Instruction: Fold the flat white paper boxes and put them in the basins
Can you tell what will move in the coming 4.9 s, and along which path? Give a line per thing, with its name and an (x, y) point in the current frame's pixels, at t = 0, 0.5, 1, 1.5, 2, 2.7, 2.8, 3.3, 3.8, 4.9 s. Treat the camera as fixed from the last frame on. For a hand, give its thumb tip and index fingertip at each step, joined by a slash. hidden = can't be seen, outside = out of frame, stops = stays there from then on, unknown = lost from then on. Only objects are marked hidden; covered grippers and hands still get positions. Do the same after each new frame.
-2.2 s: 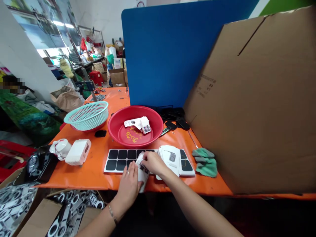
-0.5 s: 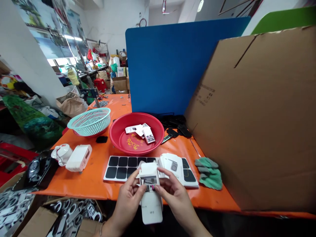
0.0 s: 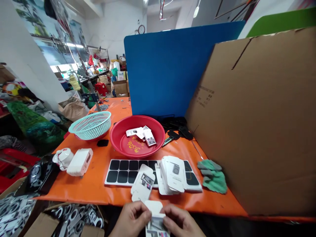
white paper box: (157, 224) (158, 236) outside (127, 136) stops
white paper box: (143, 184) (143, 184) (143, 184) (144, 185) (143, 185) (151, 184) (151, 193) (149, 184) (152, 201) outside
left hand: (153, 212)/(150, 217) (157, 216)/(157, 217) (157, 228)/(157, 226) (140, 193)/(140, 177) (140, 193)/(140, 174) (149, 185)/(151, 173) (152, 190)/(153, 176) (141, 176)/(142, 186) (148, 194)/(142, 174) (148, 219)/(143, 216)
right hand: (161, 215)/(158, 215) (160, 218)/(159, 223) (162, 227)/(160, 229) (150, 165)/(148, 163) (146, 174)/(148, 179) (153, 178)/(152, 186) (154, 181)/(153, 191) (156, 172)/(159, 161) (159, 192)/(156, 175) (148, 212)/(149, 219)

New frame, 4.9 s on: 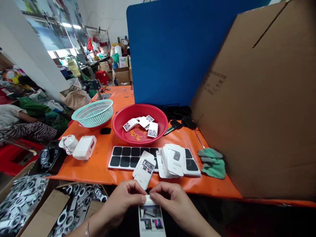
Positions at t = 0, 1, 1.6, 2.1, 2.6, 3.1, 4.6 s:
white paper box: (151, 219) (152, 117) stops
white paper box: (145, 169) (145, 170) (146, 168) (150, 173) (154, 175) (151, 204) (147, 133)
left hand: (149, 197)/(145, 195) (140, 178)/(141, 166) (140, 173)/(142, 160) (146, 177)/(150, 164) (148, 167)/(150, 173) (149, 193)/(146, 185) (133, 170)/(131, 159)
right hand: (149, 191)/(150, 197) (153, 156)/(151, 151) (148, 161)/(151, 164) (153, 170)/(150, 180) (158, 166)/(159, 156) (156, 193)/(153, 183) (158, 149)/(157, 140)

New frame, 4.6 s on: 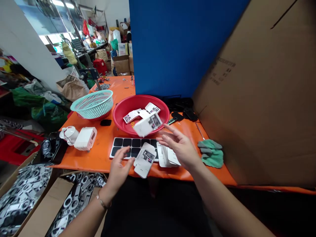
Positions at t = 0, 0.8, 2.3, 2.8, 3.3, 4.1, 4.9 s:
white paper box: (148, 124) (145, 109) stops
white paper box: (145, 160) (145, 159) (158, 175) (164, 200) (167, 206) (158, 146) (140, 126)
left hand: (134, 160)/(133, 150) (142, 171)/(145, 158) (153, 168)/(148, 153) (159, 187)/(154, 185) (161, 187)/(161, 185) (139, 165)/(139, 154) (141, 167)/(138, 156)
right hand: (160, 141)/(159, 132) (146, 154)/(146, 155) (164, 167)/(166, 151) (168, 183)/(166, 188) (166, 186)/(165, 185) (169, 145)/(166, 139) (149, 154)/(149, 156)

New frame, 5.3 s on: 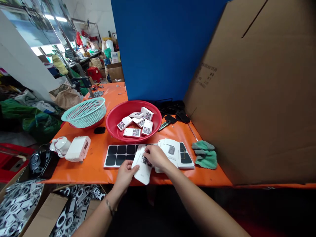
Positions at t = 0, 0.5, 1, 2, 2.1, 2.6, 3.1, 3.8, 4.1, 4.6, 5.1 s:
white paper box: (144, 163) (145, 155) (148, 170) (155, 211) (155, 211) (157, 220) (153, 216) (120, 117) stops
white paper box: hidden hidden hidden (147, 157) (147, 157) (147, 157) (147, 157) (146, 156) (148, 157) (152, 168) (153, 175)
left hand: (140, 163)/(136, 165) (135, 156)/(138, 147) (143, 171)/(145, 167) (149, 194)/(148, 193) (151, 193)/(152, 186) (151, 193)/(149, 191) (151, 202)/(154, 201) (146, 164)/(146, 153) (145, 163)/(145, 150) (145, 171)/(152, 157) (144, 166)/(146, 174)
right hand: (144, 153)/(145, 154) (144, 150)/(145, 152) (148, 169)/(144, 175) (158, 191)/(157, 192) (159, 190)/(155, 185) (154, 188)/(155, 193) (157, 200)/(155, 199) (147, 149)/(148, 149) (146, 147)/(149, 150) (155, 167)/(151, 174) (158, 167)/(159, 153)

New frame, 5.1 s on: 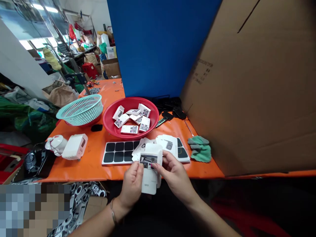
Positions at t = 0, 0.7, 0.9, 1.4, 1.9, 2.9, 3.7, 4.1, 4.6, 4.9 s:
white paper box: (151, 169) (152, 204) (152, 205) (154, 209) (152, 200) (123, 122) stops
white paper box: hidden (143, 154) (143, 154) (143, 154) (143, 154) (145, 151) (148, 169) (147, 192) (152, 209) (152, 219)
left hand: (141, 161)/(143, 169) (147, 189)/(145, 188) (148, 187)/(148, 177) (152, 184)/(148, 184) (136, 178)/(136, 174) (138, 154)/(140, 143) (140, 161)/(142, 168) (142, 182)/(139, 166) (149, 191)/(151, 187) (152, 193)/(153, 191)
right hand: (155, 162)/(156, 148) (155, 188)/(155, 188) (156, 186)/(152, 177) (152, 182)/(155, 184) (154, 179)/(152, 174) (145, 145)/(148, 148) (151, 163)/(152, 146) (152, 184)/(151, 166) (158, 188)/(153, 183) (155, 191)/(153, 192)

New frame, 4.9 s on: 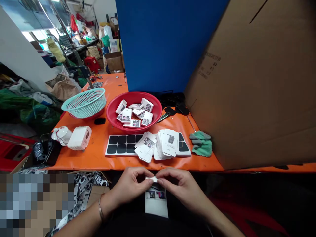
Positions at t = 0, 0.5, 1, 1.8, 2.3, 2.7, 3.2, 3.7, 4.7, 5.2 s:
white paper box: (156, 197) (153, 194) (142, 112) stops
white paper box: (147, 146) (147, 146) (146, 145) (151, 147) (150, 156) (150, 179) (154, 194) (154, 198) (133, 105) (133, 105)
left hand: (154, 179)/(155, 179) (149, 183)/(153, 179) (144, 155)/(144, 144) (141, 149)/(149, 139) (143, 151)/(146, 157) (144, 167)/(142, 157) (151, 177)/(152, 171) (150, 179)/(148, 178) (146, 157)/(146, 146) (137, 144)/(146, 136)
right hand: (157, 178)/(155, 179) (157, 182)/(154, 179) (148, 138)/(147, 136) (151, 149)/(148, 151) (156, 149)/(161, 134) (154, 168)/(155, 154) (158, 179)/(154, 174) (153, 177)/(154, 181) (144, 137)/(146, 137) (151, 148)/(150, 147)

